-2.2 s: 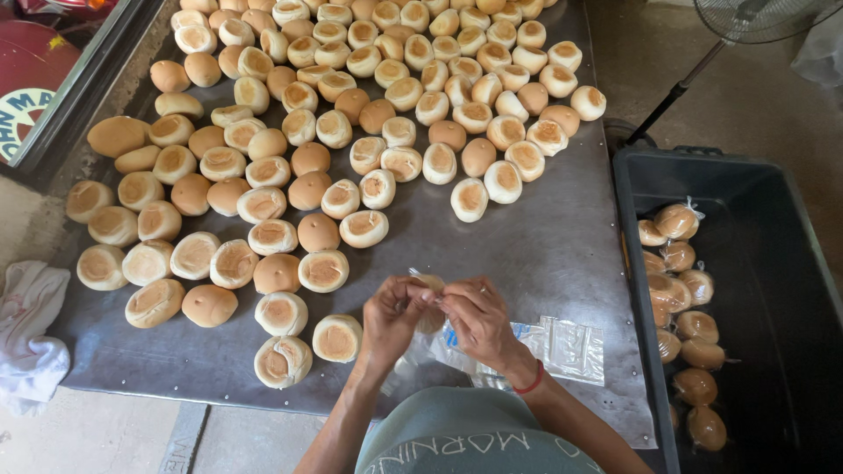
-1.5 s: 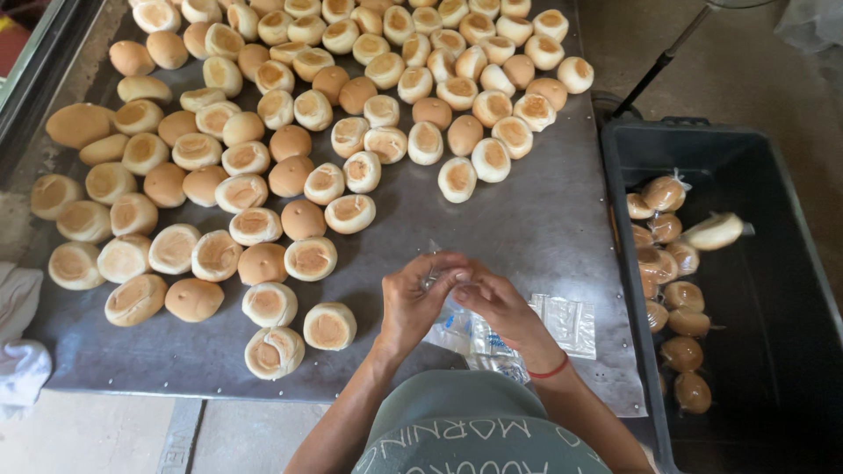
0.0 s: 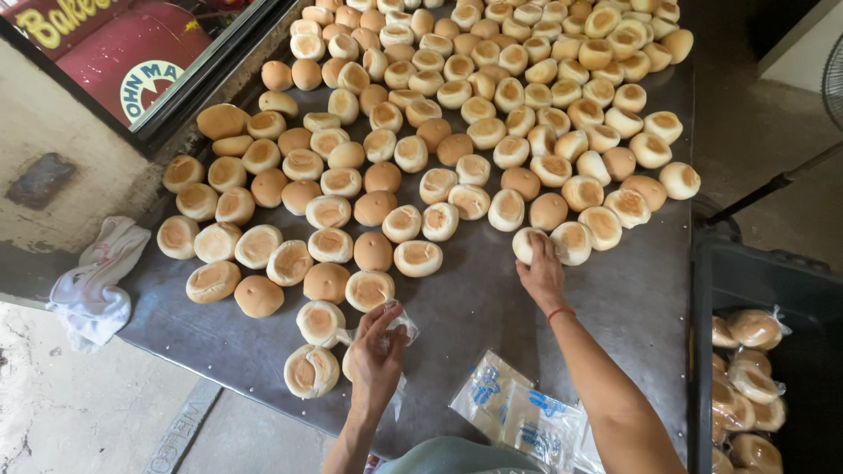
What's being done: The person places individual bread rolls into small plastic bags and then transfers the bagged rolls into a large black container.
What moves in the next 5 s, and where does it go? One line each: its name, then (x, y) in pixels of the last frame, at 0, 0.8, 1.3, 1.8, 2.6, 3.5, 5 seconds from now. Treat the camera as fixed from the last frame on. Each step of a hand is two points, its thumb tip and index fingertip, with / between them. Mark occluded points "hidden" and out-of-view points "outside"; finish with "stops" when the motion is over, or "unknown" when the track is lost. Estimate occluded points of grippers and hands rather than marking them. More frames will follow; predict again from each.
bread roll: (529, 245) (466, 336) (499, 336) (503, 363) (507, 445) (524, 448) (764, 465)
clear plastic bag: (393, 336) (418, 345) (459, 395) (477, 426) (512, 445) (531, 457) (773, 467)
left hand: (401, 331)/(401, 306) (457, 355)/(468, 312) (452, 346)/(459, 321) (466, 359)/(476, 325) (482, 381)/(489, 373) (509, 407)/(506, 399) (521, 382)/(535, 368)
right hand: (516, 265)/(529, 232) (478, 364)/(481, 315) (519, 348)/(525, 310) (495, 371)/(510, 351) (523, 392)/(520, 397) (516, 384)/(512, 383) (536, 390)/(528, 374)

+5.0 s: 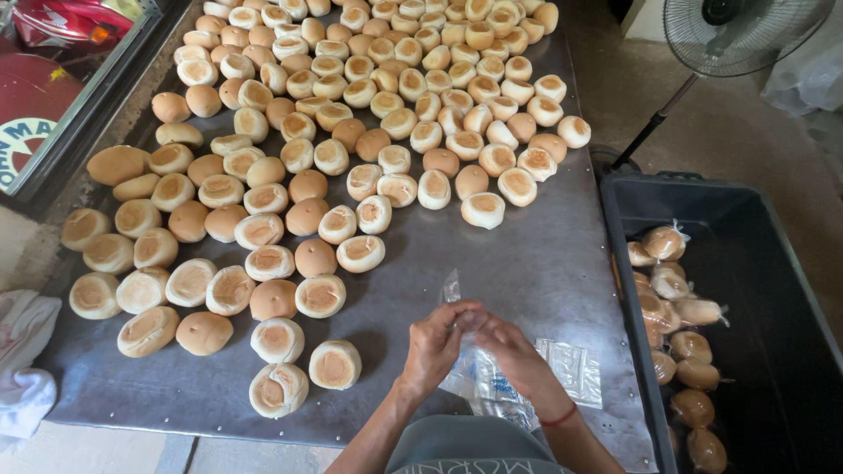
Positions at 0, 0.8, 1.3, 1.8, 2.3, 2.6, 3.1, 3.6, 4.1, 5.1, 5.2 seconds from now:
bread roll: (482, 209) (482, 209) (482, 209) (482, 209) (482, 209) (466, 197) (455, 259) (416, 294) (412, 319) (417, 325) (434, 353)
clear plastic bag: (454, 309) (433, 334) (425, 324) (419, 316) (418, 275) (381, 192) (373, 261) (397, 265) (394, 321) (403, 327) (419, 354)
left hand: (461, 322)/(470, 305) (430, 313)/(429, 304) (419, 300)/(423, 301) (429, 316)/(430, 309) (430, 297)/(430, 283) (398, 279)/(401, 271) (404, 319)/(395, 294) (404, 312)/(397, 271) (403, 331)/(417, 293) (425, 303)/(429, 305) (434, 317)/(436, 318)
right hand: (481, 329)/(472, 319) (463, 317)/(465, 321) (455, 321)/(459, 313) (449, 309)/(452, 310) (455, 297)/(450, 298) (446, 228)/(462, 196) (468, 257)/(474, 238) (429, 325)/(424, 290) (433, 330)/(431, 310) (439, 309)/(434, 306) (439, 306)/(436, 304)

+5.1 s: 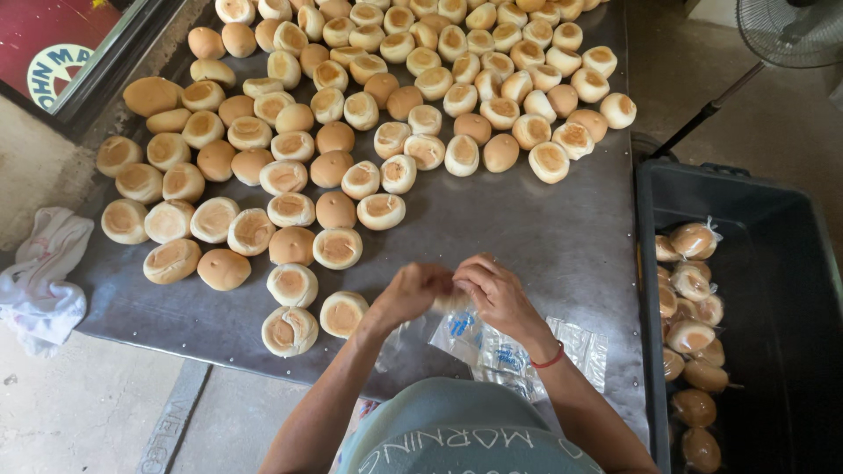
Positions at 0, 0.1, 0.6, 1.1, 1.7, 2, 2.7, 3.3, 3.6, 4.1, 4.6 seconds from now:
bread roll: (452, 298) (466, 328) (456, 288) (453, 299) (702, 304) stops
bread roll: (344, 315) (344, 315) (344, 315) (344, 315) (344, 315) (344, 315) (344, 315) (344, 315) (344, 315) (354, 303) (374, 274)
clear plastic bag: (452, 298) (463, 328) (453, 289) (450, 299) (696, 299) (696, 299) (696, 299) (696, 299) (696, 299) hidden hidden
clear plastic bag: hidden hidden hidden hidden (484, 284) (469, 281) (443, 315) (439, 313) (413, 321) (316, 332) (395, 363)
left hand: (450, 276)/(452, 278) (458, 291)/(459, 292) (458, 266)/(456, 263) (456, 248)/(449, 247) (485, 269)/(483, 232) (452, 267)/(448, 248) (431, 276)/(438, 274) (432, 285)/(430, 288) (389, 301)/(392, 305) (271, 323)/(270, 315) (352, 366)/(372, 357)
right hand: (464, 284)/(459, 280) (463, 281)/(461, 278) (463, 277)/(458, 264) (477, 293)/(479, 296) (502, 281)/(492, 269) (494, 268)/(488, 266) (466, 276)/(465, 278) (453, 268)/(459, 260) (423, 285)/(426, 285) (370, 359)/(347, 334) (372, 282)/(376, 244)

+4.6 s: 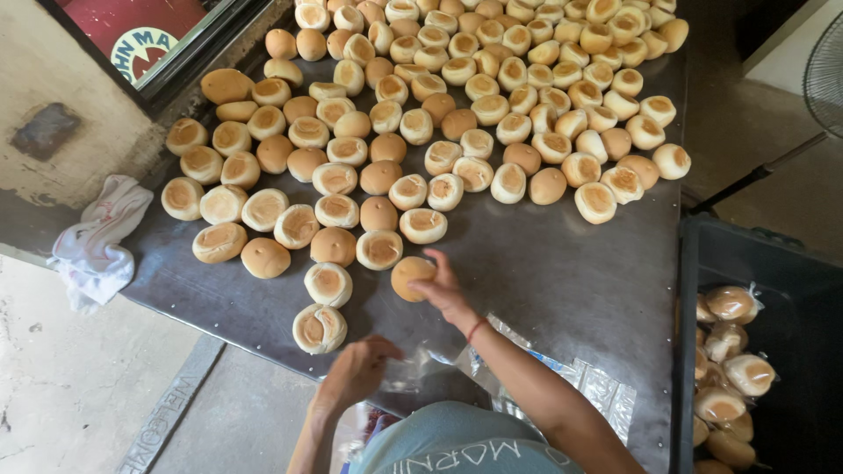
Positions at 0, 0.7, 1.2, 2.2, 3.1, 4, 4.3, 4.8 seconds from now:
bread roll: (414, 278) (466, 325) (457, 288) (457, 295) (473, 331) (452, 298) (459, 331) (467, 299)
clear plastic bag: (419, 369) (432, 289) (438, 327) (464, 292) (476, 327) (453, 304) (461, 327) (468, 299)
left hand: (377, 363)/(397, 357) (443, 333)/(453, 292) (432, 310)/(433, 264) (455, 277)/(455, 271) (470, 308)/(469, 292) (442, 272)/(439, 280) (453, 292)/(457, 288) (437, 294)/(436, 296)
right hand: (407, 285)/(418, 250) (458, 348)/(447, 299) (452, 314)/(469, 267) (495, 280)/(491, 288) (481, 286)/(476, 285) (482, 290)/(483, 288) (469, 305)/(469, 299) (493, 289)/(491, 285)

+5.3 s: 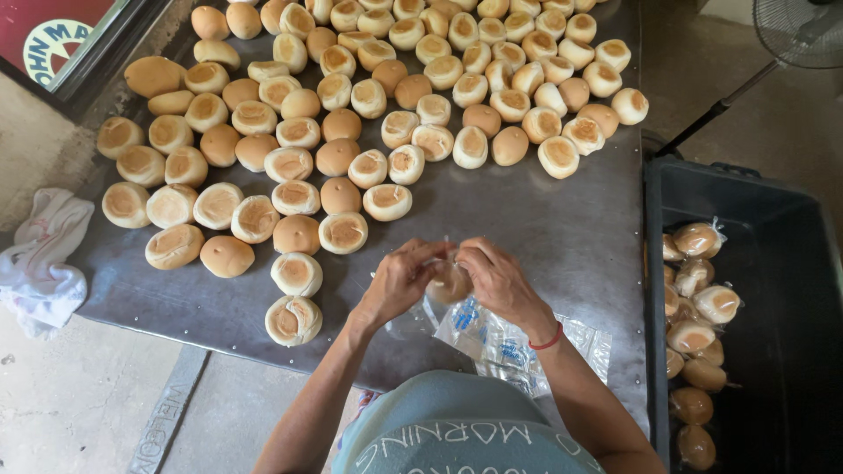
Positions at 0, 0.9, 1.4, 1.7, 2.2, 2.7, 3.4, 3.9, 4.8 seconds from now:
bread roll: (449, 280) (429, 273) (452, 317) (443, 316) (440, 288) (556, 265) (708, 265) stops
bread roll: (294, 320) (294, 320) (294, 320) (294, 320) (294, 320) (294, 320) (294, 320) (294, 320) (317, 303)
clear plastic bag: (449, 280) (429, 280) (449, 317) (443, 317) (440, 288) (552, 265) (702, 264) (702, 264) hidden
clear plastic bag: hidden hidden hidden hidden hidden hidden (486, 252) (443, 233) (259, 349)
left hand: (441, 264)/(449, 232) (414, 253)/(418, 262) (448, 289)/(449, 288) (441, 286)/(445, 276) (438, 267)/(440, 267) (446, 286)/(444, 257) (472, 251)/(469, 245) (437, 255)/(435, 260) (257, 354)/(241, 334)
right hand: (466, 266)/(459, 261) (462, 269)/(458, 265) (455, 272)/(450, 271) (452, 275)/(446, 274) (449, 276)/(446, 264) (605, 263)/(606, 257) (505, 253)/(500, 249) (447, 265)/(462, 248) (318, 295)/(320, 277)

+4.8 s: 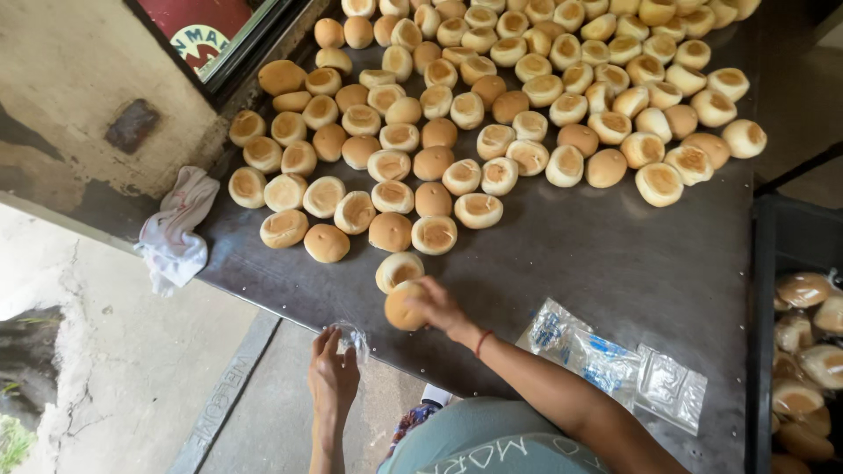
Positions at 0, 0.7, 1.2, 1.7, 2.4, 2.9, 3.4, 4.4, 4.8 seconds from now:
bread roll: (407, 305) (494, 280) (520, 304) (562, 256) (543, 354) (537, 331) (586, 336) outside outside
clear plastic bag: (349, 342) (499, 260) (521, 303) (555, 264) (539, 355) (534, 332) (583, 336) outside outside
stack of clear plastic bags: (670, 388) (670, 388) (670, 388) (670, 388) (670, 388) (670, 388) (670, 388) (730, 383) (675, 310)
blue-printed plastic bag pack: (553, 332) (553, 332) (553, 332) (553, 332) (553, 332) (553, 332) (553, 332) (590, 353) (659, 336)
left hand: (347, 347)/(335, 326) (483, 295)/(497, 257) (489, 302)/(524, 278) (542, 283)/(545, 275) (531, 328)/(521, 326) (548, 309)/(552, 309) (591, 303)/(586, 299) (533, 347)/(531, 339) (611, 375)/(609, 289)
right hand: (407, 299)/(408, 282) (494, 303)/(500, 261) (536, 317)/(543, 309) (596, 292)/(585, 299) (541, 303)/(537, 299) (546, 315)/(547, 302) (631, 347)/(627, 348) (725, 394)/(732, 406) (663, 329)/(669, 335)

